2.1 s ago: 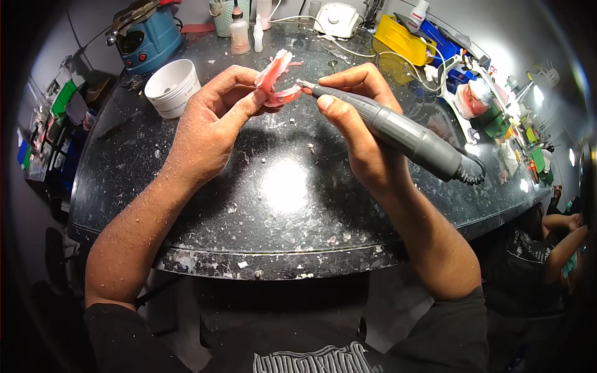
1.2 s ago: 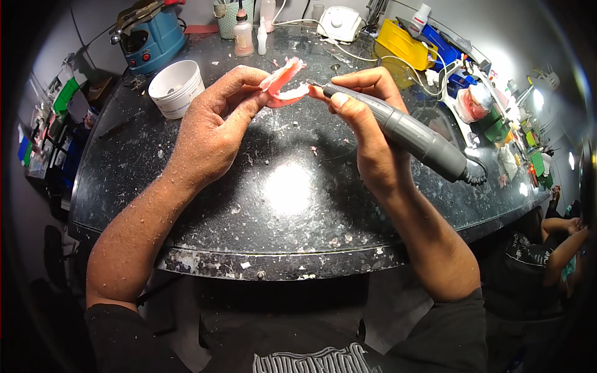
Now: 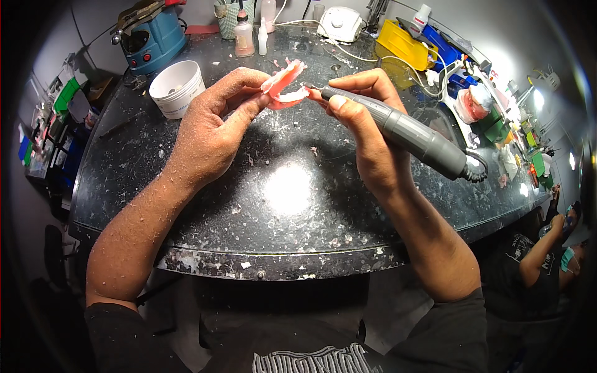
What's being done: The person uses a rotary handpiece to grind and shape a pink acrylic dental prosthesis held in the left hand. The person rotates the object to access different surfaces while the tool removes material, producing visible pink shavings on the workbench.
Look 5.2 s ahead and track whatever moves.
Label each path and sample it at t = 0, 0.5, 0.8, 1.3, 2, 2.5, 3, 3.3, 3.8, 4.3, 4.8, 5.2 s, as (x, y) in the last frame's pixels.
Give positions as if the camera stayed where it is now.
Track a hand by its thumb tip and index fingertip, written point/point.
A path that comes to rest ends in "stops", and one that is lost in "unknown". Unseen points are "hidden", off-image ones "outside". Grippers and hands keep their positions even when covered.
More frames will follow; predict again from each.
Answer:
gray rotary handpiece: (403, 131) (403, 131) (403, 130) (402, 130) (403, 131) (399, 136) (398, 137) (399, 136) (398, 136) (391, 140) (396, 141) (399, 137)
right hand: (334, 97)/(337, 88) (335, 100)/(336, 90) (333, 100)/(335, 92) (333, 103)/(334, 94) (331, 103)/(335, 95) (330, 107)/(336, 94) (328, 106)/(332, 93) (331, 103)/(336, 91) (329, 108)/(333, 95) (322, 116)/(326, 94) (331, 105)/(342, 88) (333, 103)/(341, 84)

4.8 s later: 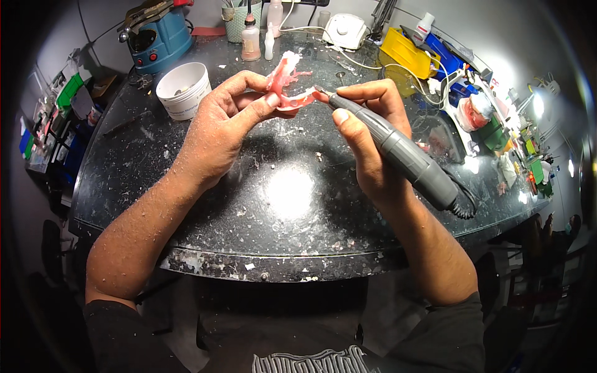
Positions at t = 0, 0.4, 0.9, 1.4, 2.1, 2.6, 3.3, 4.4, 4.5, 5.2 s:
pink acrylic denture: (283, 91) (282, 98) (282, 99) (283, 103) stops
gray rotary handpiece: (398, 149) (402, 145) (399, 142) (398, 142) (400, 138) (399, 138) (397, 141) (392, 143) (392, 144) (385, 157)
left hand: (276, 99)/(279, 94) (276, 97)/(282, 97) (274, 99)/(280, 98) (274, 102)/(279, 88) (273, 100)/(288, 103) (271, 100)/(278, 107) (272, 102)/(287, 100) (276, 104)/(298, 104) (276, 104)/(298, 104) (281, 105)/(292, 108)
right hand: (338, 113)/(348, 96) (339, 110)/(347, 92) (334, 111)/(339, 98) (334, 112)/(339, 99) (336, 109)/(341, 101) (333, 111)/(338, 103) (329, 114)/(331, 99) (327, 114)/(331, 99) (326, 115)/(330, 100) (318, 127)/(326, 104)

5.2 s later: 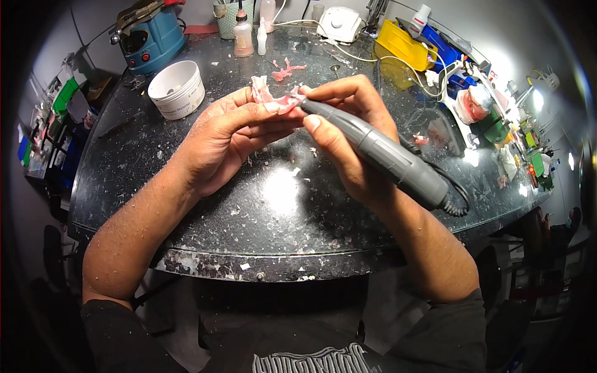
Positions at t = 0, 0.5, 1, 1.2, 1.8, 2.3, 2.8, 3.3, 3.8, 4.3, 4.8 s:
pink acrylic denture: (278, 102) (278, 101) (282, 104) (282, 104) (288, 100) (273, 95) (273, 95) (278, 97) (311, 110) (293, 89) (293, 90)
gray rotary handpiece: (381, 151) (384, 151) (385, 145) (389, 143) (388, 150) (389, 152) (376, 156) (390, 151) (401, 123) (397, 136) (392, 140)
left hand: (272, 101)/(285, 103) (274, 104)/(290, 99) (277, 102)/(277, 102) (280, 110)/(275, 105) (279, 119)/(275, 109) (272, 99)/(279, 94) (278, 98)/(285, 100) (283, 106)/(280, 106) (287, 109)/(300, 106) (268, 93)/(278, 95) (270, 100)/(276, 99)
right hand: (310, 122)/(318, 98) (314, 119)/(321, 99) (316, 117)/(322, 96) (319, 116)/(324, 98) (317, 122)/(324, 101) (320, 114)/(321, 84) (307, 126)/(319, 100) (313, 105)/(330, 76) (339, 84)/(342, 66) (328, 106)/(333, 92) (323, 107)/(326, 92)

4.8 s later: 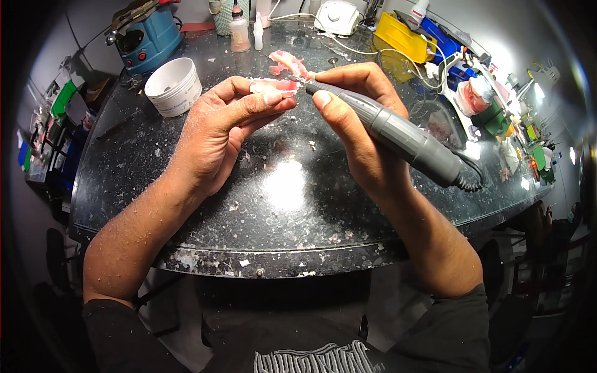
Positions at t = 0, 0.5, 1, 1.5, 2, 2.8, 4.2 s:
gray rotary handpiece: (392, 131) (390, 134) (386, 135) (387, 135) (389, 133) (387, 137) (373, 151)
left hand: (266, 93)/(272, 92) (271, 97)/(272, 92) (274, 100)/(275, 93) (276, 101)/(275, 93) (278, 103)/(275, 94) stops
right hand: (320, 98)/(323, 83) (317, 104)/(323, 85) (312, 108)/(320, 86) (312, 107)/(319, 86) (315, 103)/(319, 83) (312, 110)/(320, 90) (298, 114)/(311, 95)

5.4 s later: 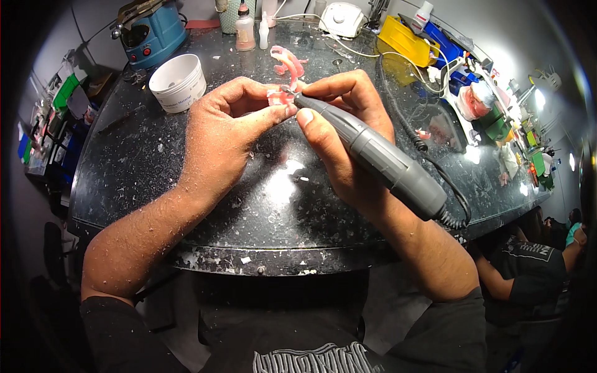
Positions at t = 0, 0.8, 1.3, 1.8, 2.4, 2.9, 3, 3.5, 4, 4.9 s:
pink acrylic denture: (292, 79) (291, 80) (293, 80) (291, 79) (297, 83) (289, 80) (287, 78) (275, 78) (278, 77) (287, 74)
gray rotary handpiece: (376, 153) (376, 153) (377, 151) (379, 146) (391, 138) (373, 152) (367, 156) (380, 148) (377, 146) (385, 140)
left hand: (282, 110)/(283, 100) (281, 110)/(281, 97) (282, 108)/(281, 94) (280, 109)/(279, 95) (280, 97)/(285, 97) (281, 105)/(279, 97) (278, 106)/(276, 98) (278, 96)/(269, 96) (279, 97)/(270, 96) (282, 98)/(274, 89)
right hand: (299, 118)/(313, 96) (301, 118)/(313, 97) (303, 119)/(314, 97) (302, 116)/(313, 94) (323, 105)/(331, 87) (300, 118)/(312, 97) (294, 121)/(306, 98) (308, 108)/(319, 87) (307, 111)/(317, 88) (311, 108)/(321, 85)

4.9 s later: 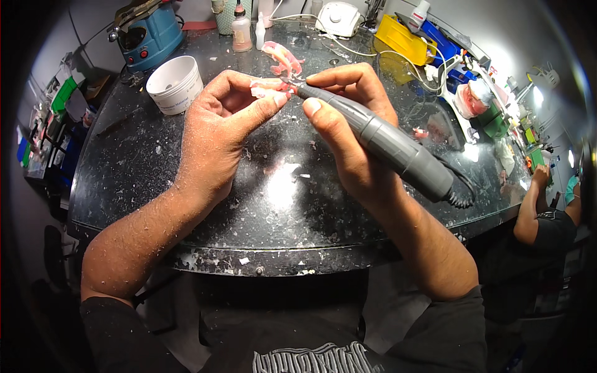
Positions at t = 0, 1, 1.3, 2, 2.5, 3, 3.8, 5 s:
pink acrylic denture: (284, 75) (289, 77) (284, 74) (270, 81) (270, 81) (273, 79) (281, 76) (289, 76)
gray rotary handpiece: (382, 139) (383, 141) (375, 147) (372, 155) (367, 154) (364, 156) (381, 143) (382, 143)
left hand: (279, 99)/(271, 89) (278, 103)/(265, 92) (279, 103)/(266, 95) (276, 101)/(264, 101) (275, 102)/(263, 102) (275, 102)/(261, 101) (279, 104)/(267, 95) (277, 105)/(268, 88)
right hand: (308, 108)/(317, 85) (311, 110)/(319, 88) (300, 118)/(311, 91) (297, 120)/(308, 96) (291, 121)/(304, 95) (287, 124)/(300, 91) (305, 113)/(314, 90) (311, 111)/(317, 87)

